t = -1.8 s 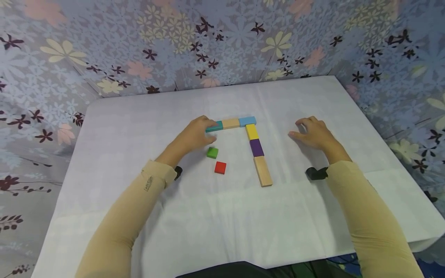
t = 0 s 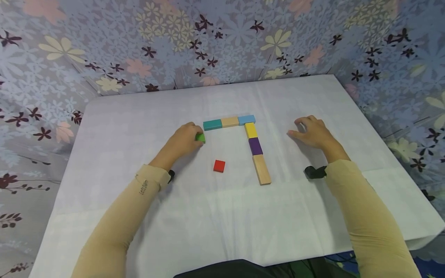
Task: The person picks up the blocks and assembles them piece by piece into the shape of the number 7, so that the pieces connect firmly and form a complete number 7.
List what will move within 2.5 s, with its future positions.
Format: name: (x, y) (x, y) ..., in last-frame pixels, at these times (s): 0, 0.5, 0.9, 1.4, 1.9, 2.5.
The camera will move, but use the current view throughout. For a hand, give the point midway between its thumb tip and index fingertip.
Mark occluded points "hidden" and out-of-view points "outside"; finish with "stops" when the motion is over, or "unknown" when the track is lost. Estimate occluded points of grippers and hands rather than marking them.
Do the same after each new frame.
green square block: (200, 138) (200, 128) stops
left hand: (210, 140) (207, 128) (208, 128) (219, 135) (230, 166) (219, 164)

